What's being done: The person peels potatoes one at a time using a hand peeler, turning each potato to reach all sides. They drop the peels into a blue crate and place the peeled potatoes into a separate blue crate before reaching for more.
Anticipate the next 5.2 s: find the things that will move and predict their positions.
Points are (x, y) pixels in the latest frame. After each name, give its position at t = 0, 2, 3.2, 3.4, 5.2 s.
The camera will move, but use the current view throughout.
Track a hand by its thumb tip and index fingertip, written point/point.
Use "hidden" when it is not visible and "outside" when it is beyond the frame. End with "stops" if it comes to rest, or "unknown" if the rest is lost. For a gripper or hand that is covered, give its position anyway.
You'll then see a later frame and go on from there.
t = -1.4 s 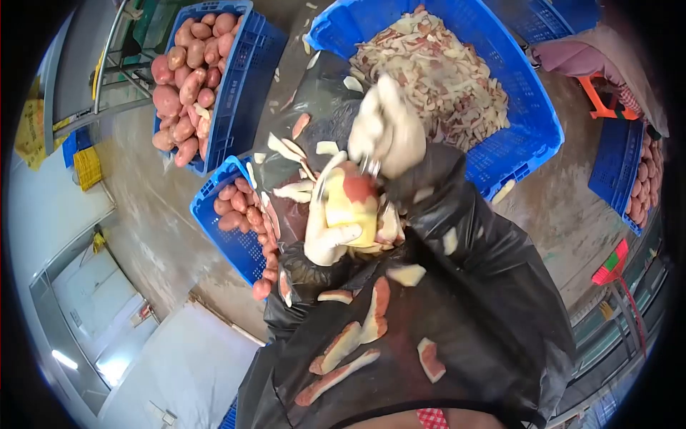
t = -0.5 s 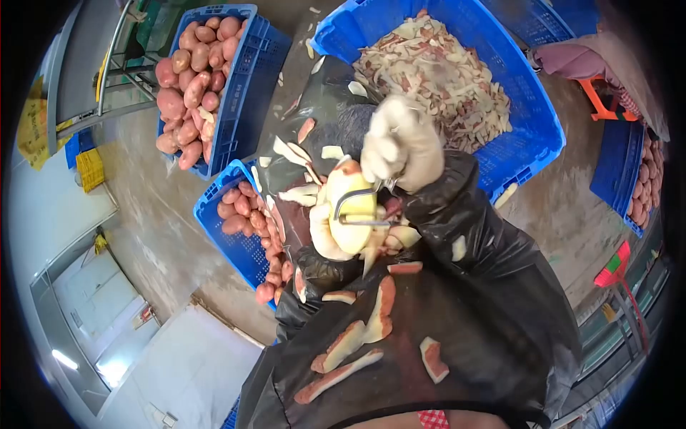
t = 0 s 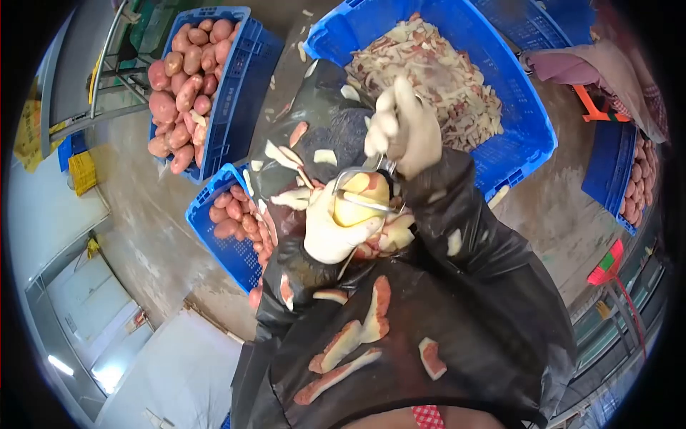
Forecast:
metal hand peeler: (370, 184) (322, 166) (338, 144) (328, 149) (388, 187)
long red-skinned potato: hidden hidden hidden (215, 219) (359, 208)
right hand: (415, 69)/(395, 94) (311, 92)/(309, 112) (321, 65)/(317, 88) (323, 64)/(317, 99) (402, 109)/(401, 125)

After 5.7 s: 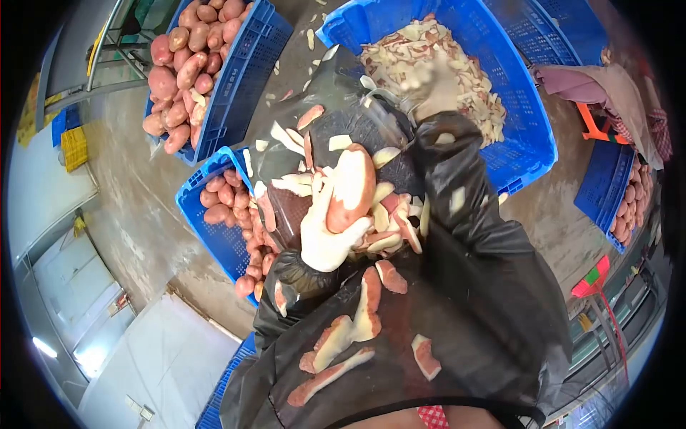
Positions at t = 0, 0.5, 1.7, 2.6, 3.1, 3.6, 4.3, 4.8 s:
metal hand peeler: (388, 107) (385, 144) (396, 158) (388, 166) (368, 180) (384, 150) (358, 176) (376, 118)
long red-skinned potato: (350, 189) (351, 187) (373, 198) (369, 190) (363, 187) (355, 182) (353, 183) (361, 177)
left hand: (366, 227)/(333, 180) (350, 219)/(330, 178) (369, 206)/(362, 174) (373, 233)/(361, 174) (379, 216)/(352, 164) (347, 201)/(339, 154) (334, 193)/(349, 175) (374, 207)/(337, 160)
right hand: (454, 55)/(437, 69) (419, 87)/(420, 76) (450, 81)/(434, 103) (451, 77)/(438, 100) (404, 79)/(401, 113) (422, 64)/(406, 89) (403, 75)/(379, 98) (439, 49)/(418, 66)

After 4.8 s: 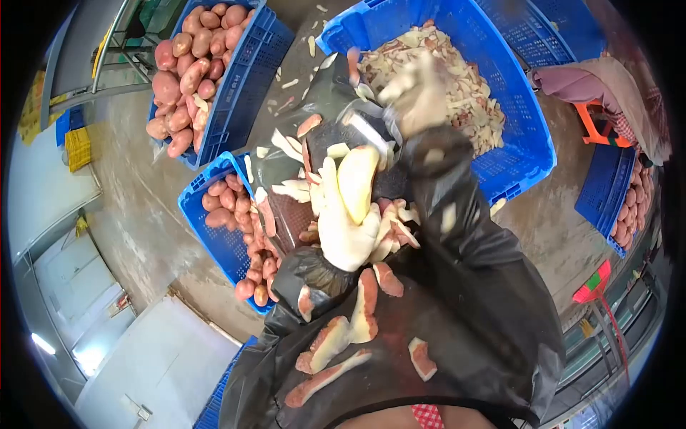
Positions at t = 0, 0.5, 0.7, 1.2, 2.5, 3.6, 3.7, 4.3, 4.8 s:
metal hand peeler: (371, 124) (380, 114) (380, 114) (387, 123) (341, 181) (334, 141) (334, 146) (372, 195) (378, 153)
long red-skinned potato: (357, 182) (345, 173) (335, 173) (347, 186) hidden hidden hidden hidden hidden
large red-skinned potato: hidden hidden hidden hidden hidden (194, 227) (234, 227) (364, 208) (342, 195)
left hand: (369, 212)/(333, 166) (344, 197)/(330, 155) (317, 184)/(333, 169) (342, 200)/(329, 170) (30, 165)/(34, 145) (194, 242)/(201, 223) (237, 242)/(225, 218) (370, 227)/(342, 192) (348, 216)/(320, 186)
right hand: (432, 56)/(412, 73) (444, 55)/(422, 74) (430, 59)/(415, 76) (430, 60)/(412, 74) (366, 77)/(356, 103) (336, 60)/(325, 93) (338, 50)/(332, 96) (424, 103)/(410, 133) (431, 87)/(410, 112)

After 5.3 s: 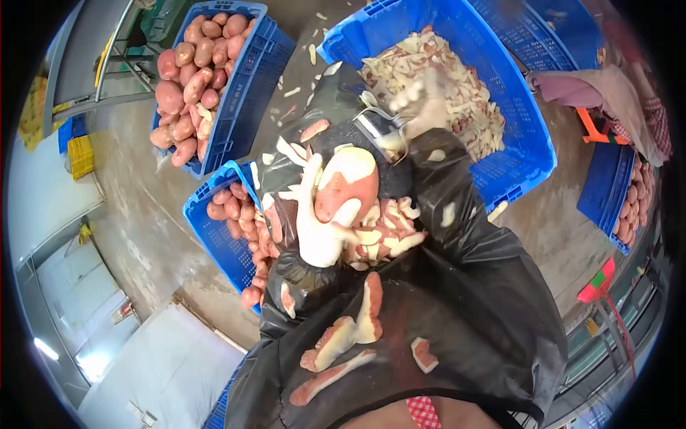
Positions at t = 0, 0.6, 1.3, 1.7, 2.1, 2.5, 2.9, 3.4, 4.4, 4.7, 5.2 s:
metal hand peeler: (382, 129) (378, 168) (377, 160) (360, 193) (387, 142) (370, 180) (373, 179) (387, 150) (369, 172) (370, 161) (373, 172)
large red-skinned potato: (347, 187) (347, 190) (355, 201) (350, 197) (345, 192) (344, 196) (343, 194) (359, 201) (356, 195) (354, 202) (351, 196)
left hand: (360, 207)/(319, 166) (316, 194)/(332, 174) (374, 233)/(340, 174) (357, 223)/(338, 169) (355, 215)/(329, 160) (346, 217)/(329, 167) (327, 208)/(337, 183) (361, 226)/(348, 183) (373, 217)/(335, 177) (371, 221)/(343, 179) (362, 223)/(342, 169)
right hand: (432, 72)/(419, 95) (402, 89)/(396, 110) (395, 90)/(390, 113) (420, 78)/(409, 105) (430, 81)/(420, 105) (413, 90)/(404, 110) (412, 99)/(403, 127) (439, 90)/(423, 111) (417, 85)/(401, 102) (400, 83)/(385, 106) (412, 90)/(403, 113)

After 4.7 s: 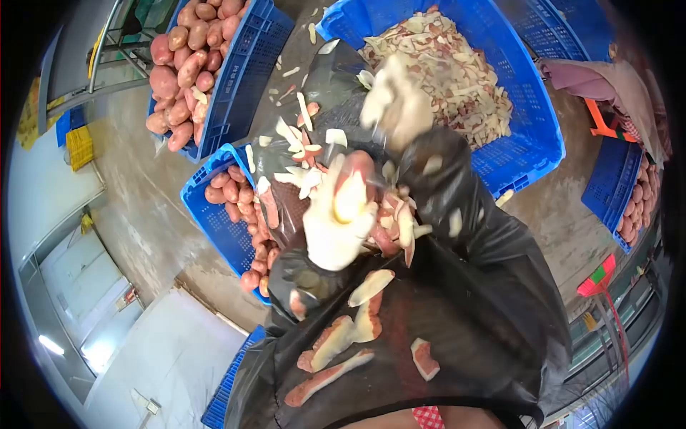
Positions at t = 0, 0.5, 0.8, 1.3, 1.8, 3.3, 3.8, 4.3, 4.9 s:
metal hand peeler: (370, 145) (373, 156) (376, 124) (380, 116) (371, 181) (379, 118) (378, 145) (374, 155) (398, 127)
large red-skinned potato: (353, 188) (349, 182) (346, 183) (337, 182) (354, 191) (344, 181) (347, 180) (347, 184) (358, 188)
left hand: (371, 208)/(341, 163) (360, 212)/(339, 152) (351, 209)/(334, 152) (316, 184)/(330, 153) (374, 211)/(339, 165) (352, 218)/(321, 150) (348, 215)/(323, 155) (328, 185)/(340, 161) (369, 207)/(356, 173)
right hand: (403, 62)/(386, 85) (417, 69)/(407, 93) (407, 68)/(398, 84) (417, 59)/(404, 74) (382, 70)/(373, 92) (433, 49)/(416, 61) (408, 71)/(397, 87) (409, 73)/(401, 89) (448, 68)/(430, 79)

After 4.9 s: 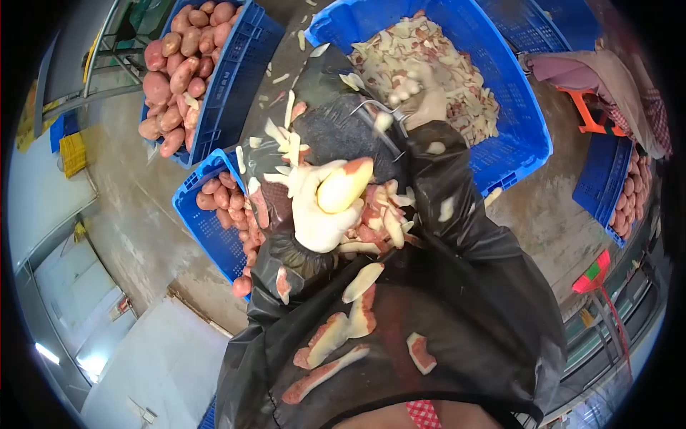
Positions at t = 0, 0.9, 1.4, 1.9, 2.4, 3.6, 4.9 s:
metal hand peeler: (383, 127) (392, 158) (399, 135) (319, 175) (300, 168) (375, 160) (372, 108)
large red-skinned potato: (344, 186) (371, 200) (339, 213) hidden hidden hidden hidden
red-skinned potato: hidden hidden hidden hidden (242, 231) (363, 178) (337, 168)
left hand: (356, 204)/(342, 171) (372, 205)/(360, 191) (340, 227)/(339, 185) (206, 190)/(181, 175) (252, 220)/(243, 216) (358, 195)/(338, 162) (344, 190)/(319, 164)
right hand: (430, 68)/(412, 79) (453, 94)/(434, 108) (419, 72)/(413, 85) (310, 81)/(290, 104) (274, 95)/(262, 118) (429, 77)/(409, 101) (426, 47)/(408, 72)

